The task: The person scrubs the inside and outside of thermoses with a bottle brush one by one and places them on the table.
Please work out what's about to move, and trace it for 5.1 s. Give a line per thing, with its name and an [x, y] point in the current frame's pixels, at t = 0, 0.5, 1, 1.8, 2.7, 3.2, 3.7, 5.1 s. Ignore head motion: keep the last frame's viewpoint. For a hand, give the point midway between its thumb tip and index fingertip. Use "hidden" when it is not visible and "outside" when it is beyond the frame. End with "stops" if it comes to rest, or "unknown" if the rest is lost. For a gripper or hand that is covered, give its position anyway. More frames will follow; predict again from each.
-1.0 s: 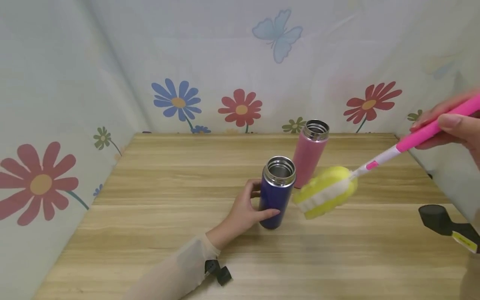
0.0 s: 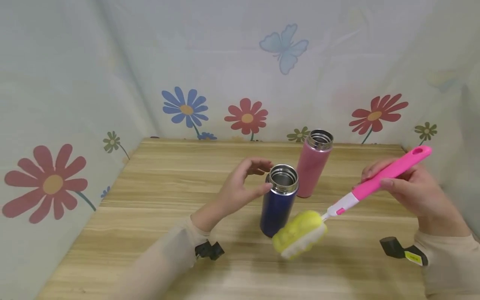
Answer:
blue thermos: [278, 202] [278, 196] [277, 195] [276, 198] [273, 196] [274, 194] stops
pink-handled bottle brush with yellow sponge: [348, 201] [334, 194] [332, 195] [326, 205] [326, 204] [329, 196] [336, 193] [336, 195]
left hand: [266, 172] [279, 174] [278, 175] [275, 173] [271, 169] stops
right hand: [364, 175] [356, 170] [353, 179] [337, 191] [336, 189] [345, 183] [357, 182] [361, 184]

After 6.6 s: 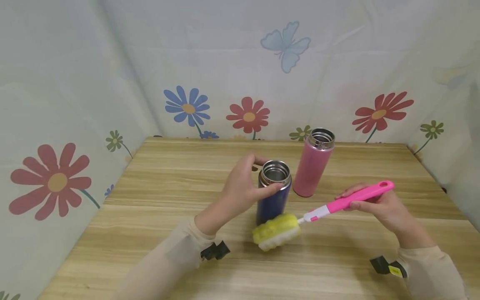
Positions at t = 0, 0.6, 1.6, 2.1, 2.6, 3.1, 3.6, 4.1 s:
blue thermos: [272, 198] [273, 198] [273, 197] [271, 197] [271, 195] [272, 189] [272, 188] [271, 194]
pink-handled bottle brush with yellow sponge: [322, 212] [322, 215] [326, 210] [328, 207] [333, 202] [336, 198] [334, 199] [329, 204]
right hand: [338, 198] [337, 201] [342, 197] [347, 193] [355, 189] [363, 187] [361, 191] [351, 195]

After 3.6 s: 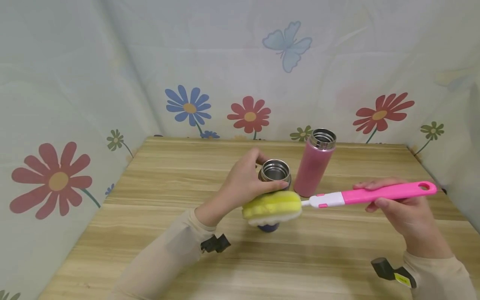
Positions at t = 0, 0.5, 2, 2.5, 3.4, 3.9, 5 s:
blue thermos: [274, 188] [272, 194] [271, 196] [271, 196] [271, 195] [267, 186] [267, 164]
pink-handled bottle brush with yellow sponge: [335, 199] [330, 204] [325, 212] [337, 211] [350, 206] [347, 203] [347, 199]
left hand: [272, 173] [271, 173] [262, 173] [258, 184] [264, 196] [261, 186] [261, 161]
right hand: [363, 191] [352, 195] [340, 198] [354, 193] [369, 189] [367, 188] [367, 176]

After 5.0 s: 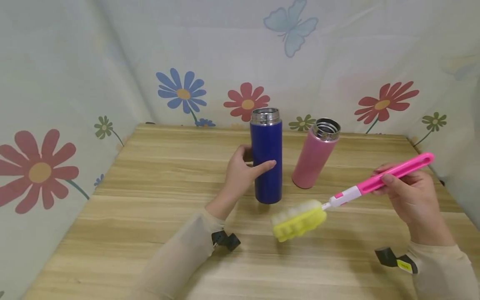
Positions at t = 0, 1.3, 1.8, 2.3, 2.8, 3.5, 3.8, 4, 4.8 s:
pink-handled bottle brush with yellow sponge: [351, 194] [347, 199] [349, 198] [344, 199] [334, 204] [360, 199] [362, 198] [363, 198] [348, 201]
right hand: [373, 170] [370, 179] [368, 180] [360, 184] [345, 196] [373, 185] [379, 183] [380, 184] [362, 188]

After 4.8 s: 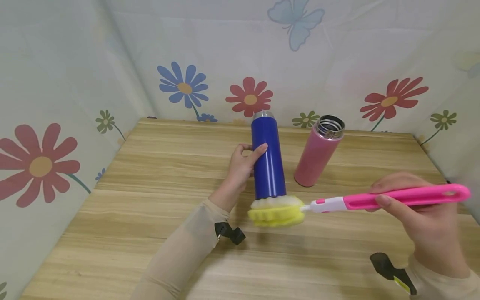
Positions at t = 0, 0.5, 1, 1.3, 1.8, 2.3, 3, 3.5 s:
pink-handled bottle brush with yellow sponge: [350, 203] [334, 206] [334, 207] [341, 205] [356, 203] [369, 203] [376, 202] [385, 203]
right hand: [366, 189] [345, 195] [345, 195] [352, 195] [368, 190] [385, 187] [396, 186] [406, 187]

